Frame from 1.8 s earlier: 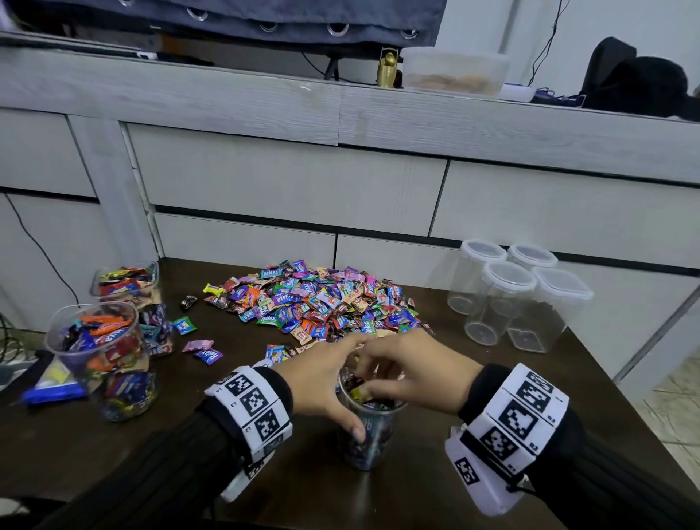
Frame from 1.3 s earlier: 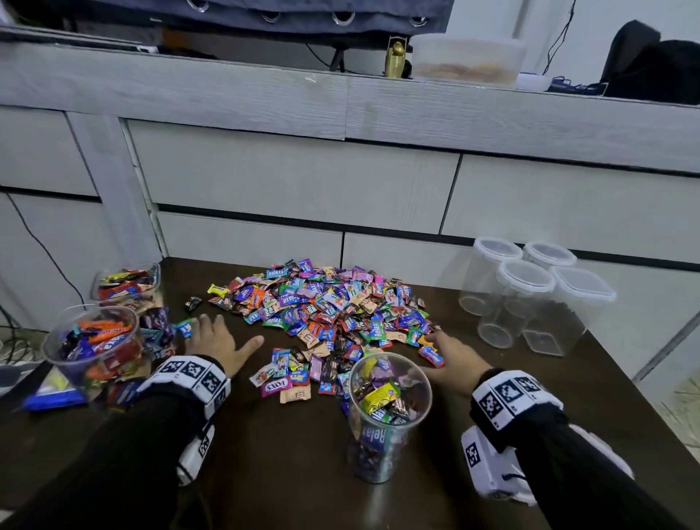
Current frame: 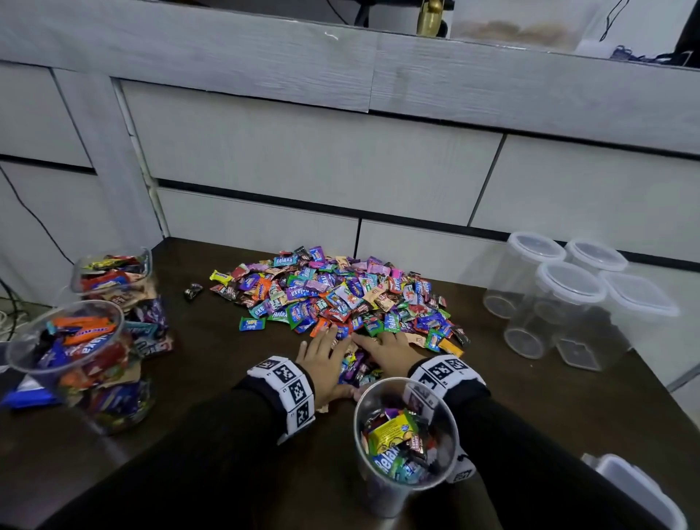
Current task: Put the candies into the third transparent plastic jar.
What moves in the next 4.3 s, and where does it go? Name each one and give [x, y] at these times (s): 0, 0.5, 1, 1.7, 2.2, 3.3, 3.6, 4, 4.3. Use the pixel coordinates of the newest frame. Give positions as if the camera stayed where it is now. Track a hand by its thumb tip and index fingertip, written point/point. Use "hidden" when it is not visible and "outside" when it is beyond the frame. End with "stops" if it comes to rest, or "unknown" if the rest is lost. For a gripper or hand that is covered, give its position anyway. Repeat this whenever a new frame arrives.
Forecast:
handful of wrapped candies: hidden [338, 347] [345, 307] [447, 368] [450, 407] [433, 440] [434, 481] [434, 481] hidden
handful of dark wrapped candies: hidden [380, 342] [424, 325] [468, 348] [474, 352] [466, 347] [470, 345] [486, 336] [420, 397]
left hand: [353, 389]/[348, 336] [340, 364]/[334, 344] [358, 311]/[336, 294] [461, 361]/[439, 328] [463, 394]/[438, 369] [454, 442]/[436, 401] [483, 406]/[461, 384] [455, 439]/[437, 354] [414, 512]/[421, 376]
right hand: [356, 389]/[352, 332] [394, 360]/[371, 347] [427, 335]/[409, 323] [461, 363]/[441, 338] [468, 361]/[449, 344] [464, 357]/[442, 339] [466, 354]/[444, 336] [468, 344]/[453, 326] [417, 405]/[385, 382]

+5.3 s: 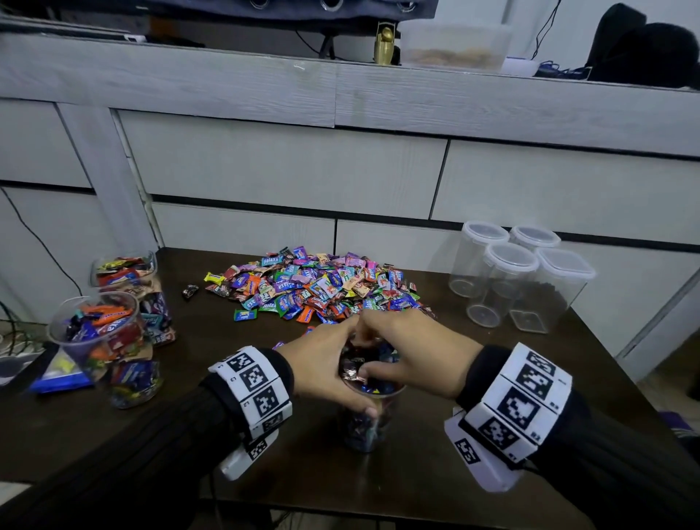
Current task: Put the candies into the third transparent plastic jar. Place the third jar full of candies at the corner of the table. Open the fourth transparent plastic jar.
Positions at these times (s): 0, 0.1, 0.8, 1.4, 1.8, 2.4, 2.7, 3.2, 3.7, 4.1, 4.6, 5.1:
round transparent plastic jar: [367, 398] [368, 398] [372, 396] [360, 388] [258, 356] [184, 335] [174, 321] stops
round transparent plastic jar: [499, 285] [499, 285] [499, 285] [499, 285] [499, 285] [499, 285] [499, 285] [499, 285] [485, 290] [451, 340] [376, 404] [372, 399]
round clip-on plastic lid: [512, 257] [512, 257] [512, 257] [512, 257] [512, 257] [512, 257] [512, 257] [512, 257] [497, 265] [460, 302] [379, 368] [376, 364]
left hand: [378, 410]/[388, 332] [379, 411]/[379, 340] [378, 406]/[387, 324] [366, 393]/[375, 320] [274, 354]/[279, 289] [201, 330]/[203, 268] [258, 314]/[252, 266] [350, 415]/[348, 359] [349, 417]/[349, 361] [349, 417]/[347, 363] [372, 429]/[378, 340] [372, 421]/[379, 352]
right hand: [357, 375]/[357, 339] [362, 373]/[356, 347] [382, 359]/[368, 356] [394, 328]/[385, 317] [410, 346]/[408, 336] [422, 395]/[429, 361] [423, 383]/[431, 362] [492, 287]/[510, 245] [481, 291]/[505, 261] [449, 328]/[466, 298] [380, 410]/[385, 361] [370, 312]/[382, 330]

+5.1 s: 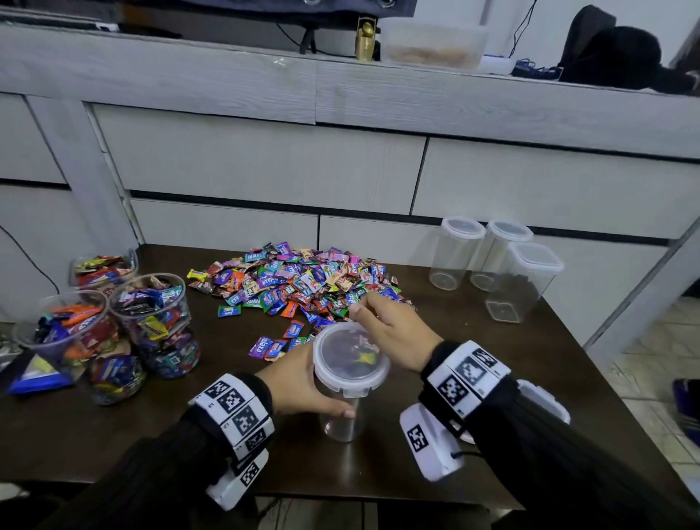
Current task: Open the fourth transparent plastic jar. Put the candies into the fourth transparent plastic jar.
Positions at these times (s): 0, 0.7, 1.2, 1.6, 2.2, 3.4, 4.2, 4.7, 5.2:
round transparent plastic jar: [347, 389] [347, 387] [345, 382] [348, 387] [342, 375] [345, 378] [346, 381] stops
round clip-on plastic lid: [351, 356] [352, 355] [350, 347] [354, 348] [347, 339] [439, 344] [443, 348] stops
left hand: [352, 410]/[359, 345] [354, 411]/[359, 345] [353, 408]/[353, 333] [344, 394]/[350, 319] [357, 387]/[338, 321] [348, 408]/[350, 341] [355, 405]/[355, 339] [324, 406]/[342, 322] [293, 353]/[277, 321]
right hand: [350, 306]/[361, 324] [328, 301]/[346, 325] [336, 302]/[359, 317] [349, 322]/[371, 331] [343, 325]/[365, 319] [414, 364]/[436, 328] [424, 369]/[439, 327] [426, 335]/[443, 305] [386, 326]/[388, 318]

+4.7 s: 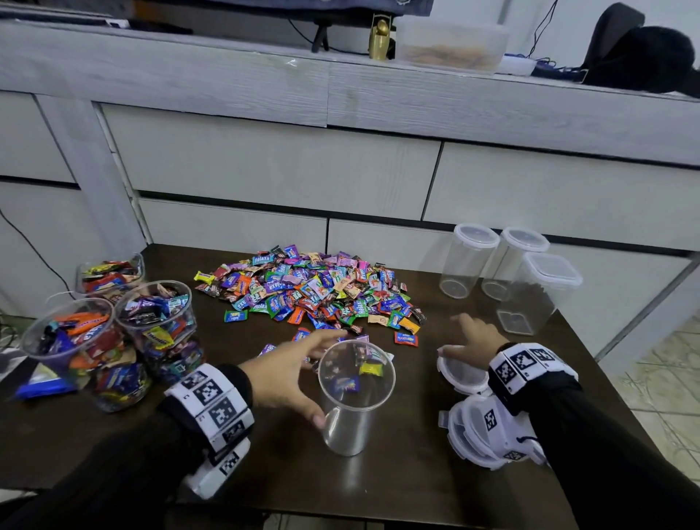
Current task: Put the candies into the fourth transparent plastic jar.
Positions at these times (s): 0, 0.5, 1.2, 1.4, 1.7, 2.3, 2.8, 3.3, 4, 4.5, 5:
handful of wrapped candies: hidden hidden hidden hidden [319, 309] [307, 290] [362, 286] [376, 341] [378, 358] [364, 371] [339, 423]
handful of wrapped candies: hidden hidden hidden hidden [348, 305] [381, 300] [402, 303] [404, 307] [406, 305] [404, 302] [409, 291]
left hand: [331, 428]/[351, 337] [299, 362]/[283, 327] [316, 344]/[296, 293] [325, 341]/[317, 302] [323, 322]/[321, 296] [324, 291]/[305, 279] [386, 290]/[367, 290] [396, 345]/[376, 340] [388, 369]/[377, 351] [383, 374]/[358, 357] [362, 411]/[369, 329]
right hand: [435, 348]/[454, 316] [395, 336]/[397, 327] [332, 329]/[358, 280] [327, 334]/[339, 282] [346, 321]/[345, 291] [372, 312]/[375, 291] [388, 310]/[393, 290] [390, 318]/[392, 293] [393, 315]/[400, 286] [391, 313]/[399, 289] [391, 300]/[399, 282]

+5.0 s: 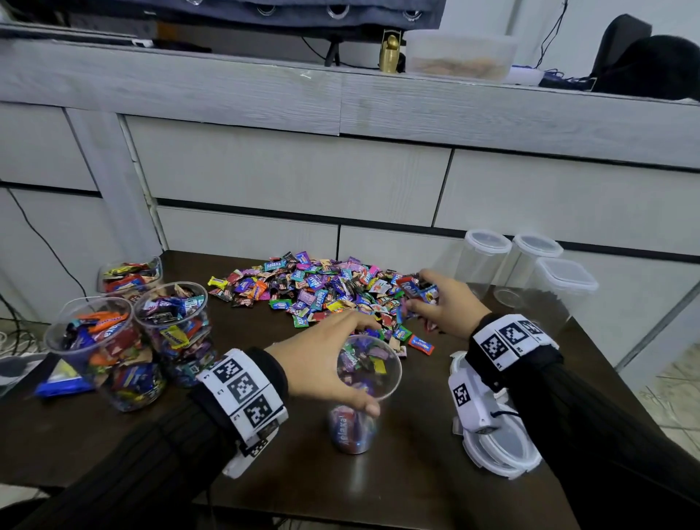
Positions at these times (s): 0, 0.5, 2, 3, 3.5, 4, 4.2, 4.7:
handful of wrapped candies: [421, 294] [373, 301] [360, 371] hidden hidden hidden hidden hidden
handful of wrapped candies: hidden hidden hidden hidden hidden hidden [339, 316] [324, 291]
handful of dark wrapped candies: hidden hidden hidden hidden hidden hidden [368, 315] [396, 302]
left hand: [376, 410]/[382, 330] [382, 393]/[377, 345] [377, 407]/[375, 323] [333, 380]/[303, 325] [341, 368]/[331, 304] [342, 334]/[342, 305] [329, 330]/[337, 310] [333, 297]/[319, 288]
right hand: [404, 302]/[412, 285] [354, 314]/[362, 297] [357, 333]/[357, 326] [377, 344]/[387, 307] [345, 350]/[363, 294] [354, 331]/[350, 305] [367, 324]/[359, 304] [388, 309]/[387, 299]

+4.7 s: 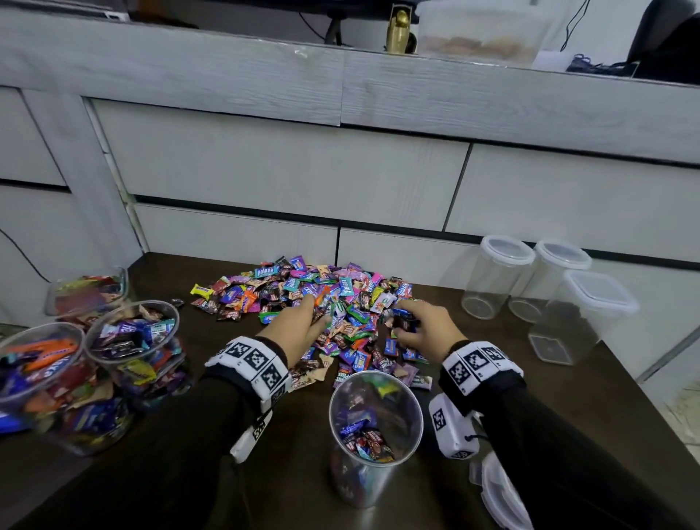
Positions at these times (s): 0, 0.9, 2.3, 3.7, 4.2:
handful of wrapped candies: [319, 307] [394, 369] [407, 406] hidden hidden
handful of dark wrapped candies: [402, 321] [417, 343] [419, 341] [414, 303] [378, 381]
left hand: [330, 315]/[314, 303] [411, 387]/[399, 358] [405, 430]/[396, 401] [369, 473]/[377, 360] [379, 468]/[381, 411]
right hand: [394, 329]/[392, 316] [392, 365]/[388, 340] [403, 354]/[400, 331] [387, 313]/[392, 299] [356, 387]/[355, 367]

